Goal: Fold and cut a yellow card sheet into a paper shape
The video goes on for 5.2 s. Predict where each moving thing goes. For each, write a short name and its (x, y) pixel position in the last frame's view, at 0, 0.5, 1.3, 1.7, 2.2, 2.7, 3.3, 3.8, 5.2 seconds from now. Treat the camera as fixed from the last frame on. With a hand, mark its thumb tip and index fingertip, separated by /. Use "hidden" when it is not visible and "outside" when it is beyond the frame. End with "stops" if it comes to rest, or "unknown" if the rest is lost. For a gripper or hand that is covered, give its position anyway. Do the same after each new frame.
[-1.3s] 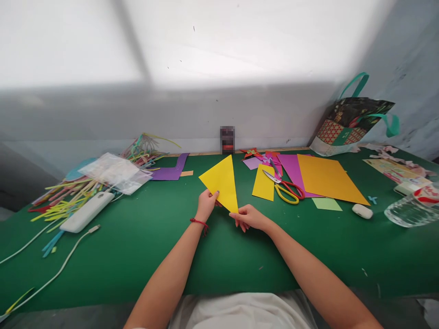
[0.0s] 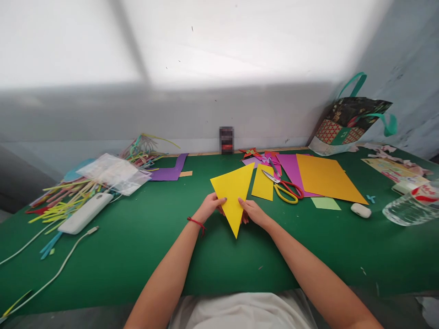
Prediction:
large yellow square card sheet: (233, 193) (233, 198) (236, 200) (236, 201) (236, 201) (235, 200) (235, 201) (235, 205) (226, 209)
left hand: (229, 199)/(228, 198) (228, 196)/(227, 198) (230, 197)/(229, 201) (231, 196)/(229, 202) (230, 197)/(228, 203) (230, 196)/(227, 201) (230, 197)/(228, 202) (230, 199)/(228, 205) (221, 201)/(220, 205)
right hand: (237, 198)/(239, 213) (239, 196)/(241, 209) (237, 199)/(236, 213) (237, 199)/(237, 212) (236, 199)/(238, 213) (240, 195)/(243, 217) (242, 193)/(244, 214) (249, 186)/(254, 206) (261, 181)/(251, 187)

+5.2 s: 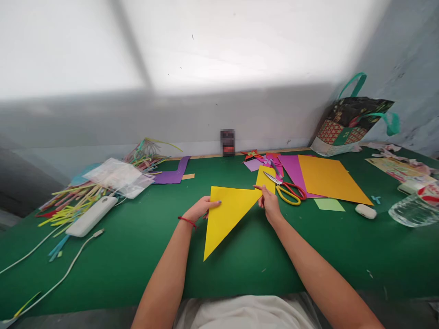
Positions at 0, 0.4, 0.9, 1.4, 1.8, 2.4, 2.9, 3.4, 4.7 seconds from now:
large yellow square card sheet: (228, 211) (230, 208) (228, 213) (228, 213) (228, 215) (239, 213) (239, 214) (228, 191) (235, 200)
left hand: (223, 203)/(222, 207) (225, 195)/(225, 203) (219, 189)/(222, 190) (219, 189)/(221, 189) (220, 191)/(222, 193) (220, 191)/(223, 193) (223, 195)/(223, 200) (222, 196)/(218, 187) (221, 198)/(220, 191)
right hand: (262, 183)/(252, 189) (253, 185)/(259, 200) (255, 186)/(256, 203) (255, 187)/(255, 202) (265, 182)/(255, 192) (258, 186)/(258, 191) (253, 186)/(251, 188) (230, 210)/(238, 186) (251, 193)/(246, 195)

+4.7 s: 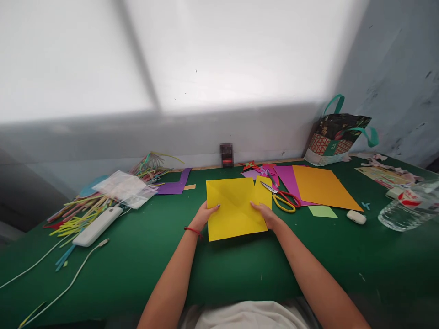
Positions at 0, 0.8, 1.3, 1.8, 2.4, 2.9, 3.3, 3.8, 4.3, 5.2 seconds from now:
left hand: (221, 206)/(220, 200) (215, 204)/(216, 198) (224, 206)/(225, 203) (230, 210)/(236, 208) (231, 209)/(235, 211) (232, 208)/(236, 211) (226, 202)/(230, 204) (230, 204)/(234, 205) (229, 203)/(234, 206) (217, 199)/(217, 196)
right hand: (250, 201)/(245, 203) (254, 204)/(252, 186) (254, 196)/(260, 200) (247, 201)/(253, 202) (247, 200)/(253, 202) (247, 200)/(251, 194) (247, 197)/(249, 192) (243, 201)/(245, 197) (243, 201)/(245, 195) (272, 186)/(251, 188)

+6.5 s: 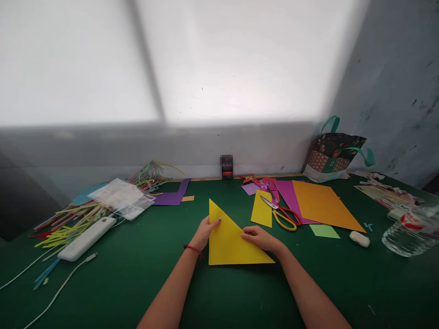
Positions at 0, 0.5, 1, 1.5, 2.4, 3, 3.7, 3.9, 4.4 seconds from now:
large yellow square card sheet: (230, 242) (238, 225) (239, 226) (237, 229) (237, 224) (230, 228) (227, 224) (224, 225) (225, 235)
left hand: (223, 218)/(222, 217) (228, 223)/(226, 222) (226, 218)/(224, 222) (228, 223)/(226, 225) (226, 218)/(223, 223) (218, 214)/(219, 219) (217, 217)/(222, 219) (218, 219)/(223, 222) (222, 224)/(225, 221)
right hand: (241, 235)/(242, 242) (244, 220)/(239, 225) (245, 216)/(244, 226) (241, 219)/(243, 231) (243, 213)/(250, 203) (235, 220)/(238, 209) unknown

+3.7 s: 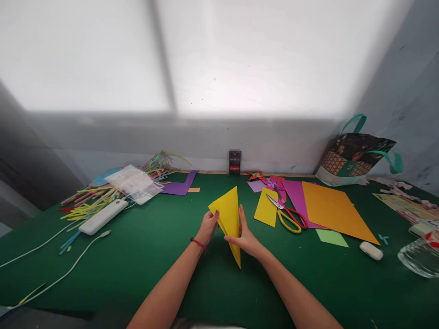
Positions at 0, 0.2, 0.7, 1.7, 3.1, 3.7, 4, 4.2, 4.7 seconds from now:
large yellow square card sheet: (229, 218) (226, 219) (226, 228) (230, 226) (232, 218) (239, 215) (238, 216) (235, 217) (235, 220)
left hand: (219, 211)/(224, 212) (220, 212)/(226, 216) (224, 217)/(227, 215) (217, 214)/(222, 201) (229, 225)/(228, 232) (232, 232)/(231, 221) (233, 231)/(233, 219) (234, 234)/(233, 220) (236, 235)/(233, 223)

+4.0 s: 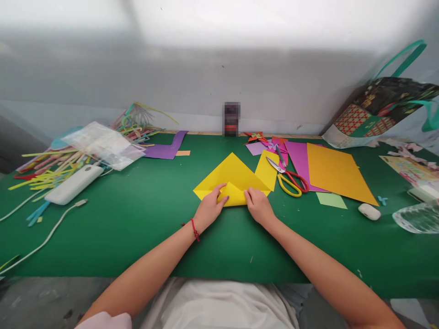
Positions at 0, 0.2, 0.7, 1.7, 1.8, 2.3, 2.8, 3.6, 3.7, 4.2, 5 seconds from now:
left hand: (226, 197)/(225, 185) (227, 200)/(226, 186) (229, 201)/(226, 189) (204, 186)/(209, 179) (204, 186)/(209, 179) (223, 195)/(225, 184) (226, 194)/(226, 186) (232, 208)/(229, 193) (230, 206)/(230, 193) (229, 205)/(231, 193) (225, 203)/(227, 193)
right hand: (245, 191)/(247, 201) (246, 193)/(244, 199) (241, 194)/(246, 203) (236, 197)/(241, 206) (237, 197)/(242, 206) (235, 199)/(242, 205) (237, 197)/(240, 203) (238, 198)/(240, 204) stops

